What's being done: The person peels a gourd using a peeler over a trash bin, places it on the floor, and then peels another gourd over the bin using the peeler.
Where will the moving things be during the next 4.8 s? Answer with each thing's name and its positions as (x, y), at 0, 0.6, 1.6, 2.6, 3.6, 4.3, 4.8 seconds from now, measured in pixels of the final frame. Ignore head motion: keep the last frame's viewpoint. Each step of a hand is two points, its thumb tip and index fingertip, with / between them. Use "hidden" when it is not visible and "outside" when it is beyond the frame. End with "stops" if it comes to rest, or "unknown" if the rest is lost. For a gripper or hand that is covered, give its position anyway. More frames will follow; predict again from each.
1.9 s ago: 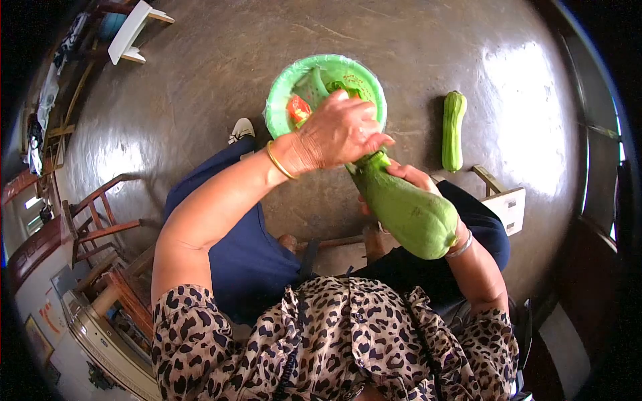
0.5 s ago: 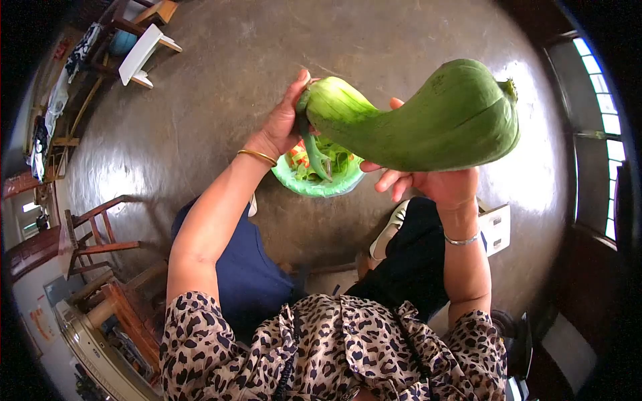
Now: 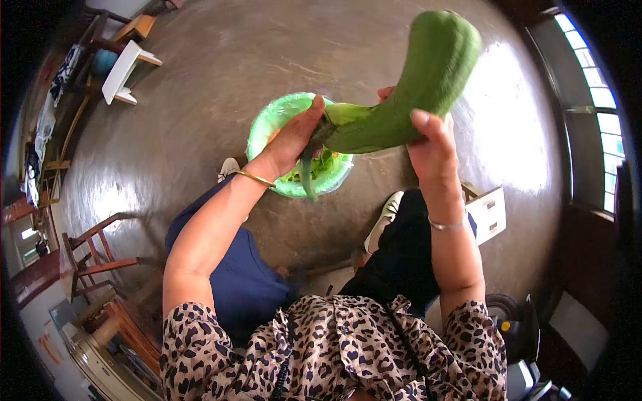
large curved green gourd: (413, 105) (380, 111) (442, 108) (424, 112) (406, 111) (421, 133) (404, 121)
green vegetable peeler: (309, 155) (302, 121) (244, 162) (248, 154) (315, 132) (274, 155) (240, 154)
left hand: (319, 97)/(333, 125) (305, 100)/(303, 107) (299, 131)/(291, 128) (311, 131)/(302, 129) (326, 118)/(318, 118) (309, 130)/(299, 131) (288, 143)/(279, 144)
right hand: (417, 119)/(397, 85) (385, 104)/(370, 87) (460, 92)/(435, 74) (422, 120)/(412, 84) (421, 97)/(402, 84) (452, 115)/(421, 96) (424, 95)/(407, 87)

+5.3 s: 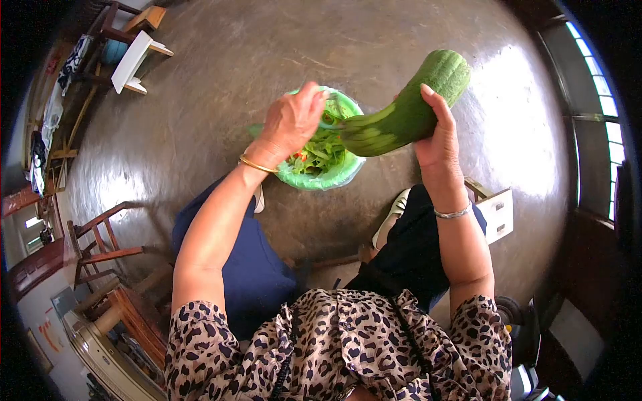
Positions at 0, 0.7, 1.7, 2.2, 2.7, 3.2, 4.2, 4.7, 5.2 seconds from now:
large curved green gourd: (409, 115) (400, 121) (406, 110) (435, 121) (428, 128) (422, 125) (435, 128) (431, 134) (425, 126)
green vegetable peeler: (317, 120) (358, 135) (354, 136) (330, 128) (314, 131) (322, 144) (320, 140) (308, 135) (327, 148)
left hand: (322, 101)/(311, 103) (364, 112)/(351, 113) (357, 109)/(346, 110) (334, 102)/(324, 103) (319, 109)/(310, 110) (327, 123)/(319, 121) (326, 108)/(323, 109) (318, 114)/(308, 115) (332, 126)/(327, 125)
right hand: (427, 89)/(414, 87) (423, 97)/(414, 93) (428, 90)/(406, 81) (477, 99)/(449, 84) (471, 100)/(437, 86) (452, 105)/(422, 88) (484, 107)/(445, 83) (475, 102)/(440, 88) (456, 99)/(424, 88)

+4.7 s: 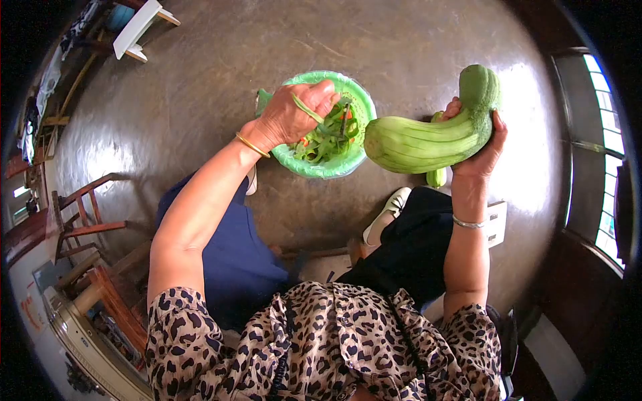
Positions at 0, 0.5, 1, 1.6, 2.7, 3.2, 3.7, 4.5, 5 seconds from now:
large curved green gourd: (447, 138) (444, 130) (452, 152) (415, 141) (422, 136) (399, 158) (394, 163) (431, 169) (435, 156)
green vegetable peeler: (323, 120) (341, 137) (324, 126) (323, 107) (327, 116) (332, 116) (366, 151) (276, 104) (334, 107)
left hand: (337, 100)/(326, 99) (349, 115)/(344, 113) (335, 106)/(322, 108) (343, 130)/(331, 102) (324, 134)/(330, 103) (344, 110)/(336, 99) (385, 132)/(364, 130) (329, 115)/(319, 118) (346, 97)/(331, 101)
right hand: (496, 116)/(463, 96) (480, 110)/(448, 93) (499, 120)/(449, 96) (453, 93)/(413, 92) (448, 106)/(414, 104) (422, 120)/(380, 130) (408, 140)/(380, 154) (466, 173)/(418, 171) (461, 146)/(425, 136)

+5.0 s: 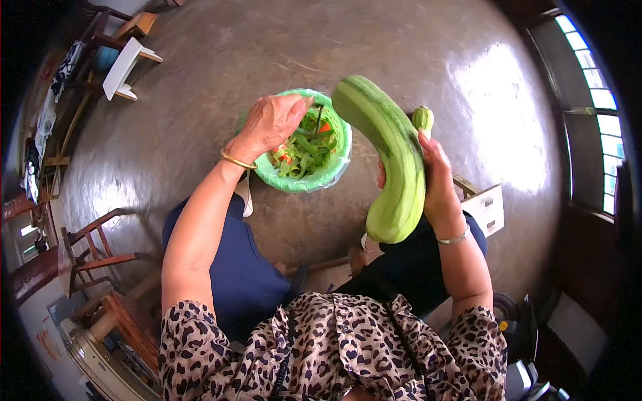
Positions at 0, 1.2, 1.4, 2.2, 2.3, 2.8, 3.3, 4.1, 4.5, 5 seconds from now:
large curved green gourd: (397, 150) (406, 157) (400, 161) (382, 166) (382, 166) (397, 168) (395, 162) (375, 151) stops
green vegetable peeler: (299, 122) (251, 126) (253, 143) (351, 149) (352, 148) (315, 125) (241, 128) (234, 126) (233, 123) (293, 110)
left hand: (307, 111)/(297, 117) (298, 127)/(294, 127) (300, 144)/(287, 149) (361, 121)/(348, 119) (362, 121)/(351, 118) (326, 111)/(322, 112) (294, 127)/(280, 133) (285, 135)/(274, 135) (284, 126)/(273, 125) (314, 91)/(299, 92)
right hand: (421, 134)/(385, 133) (438, 143)/(389, 148) (422, 139)/(384, 146) (395, 127)/(369, 139) (392, 129)/(366, 143) (413, 151)/(383, 160) (411, 138)/(382, 142) (388, 129)/(360, 140) (384, 128)/(354, 136) (379, 124)/(353, 131)

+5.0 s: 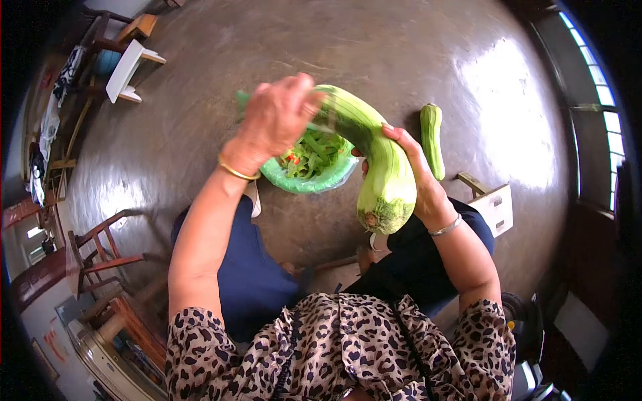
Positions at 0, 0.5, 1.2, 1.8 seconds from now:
large curved green gourd: (381, 150) (376, 162) (427, 153) (378, 160)
green vegetable peeler: (299, 112) (326, 134) (248, 125) (263, 83)
left hand: (320, 93)/(305, 93) (356, 122)/(347, 119) (301, 115)/(290, 117) (267, 66)/(261, 76)
right hand: (388, 126)/(361, 133) (384, 136)/(360, 139) (453, 139)/(407, 135) (386, 141)/(355, 146)

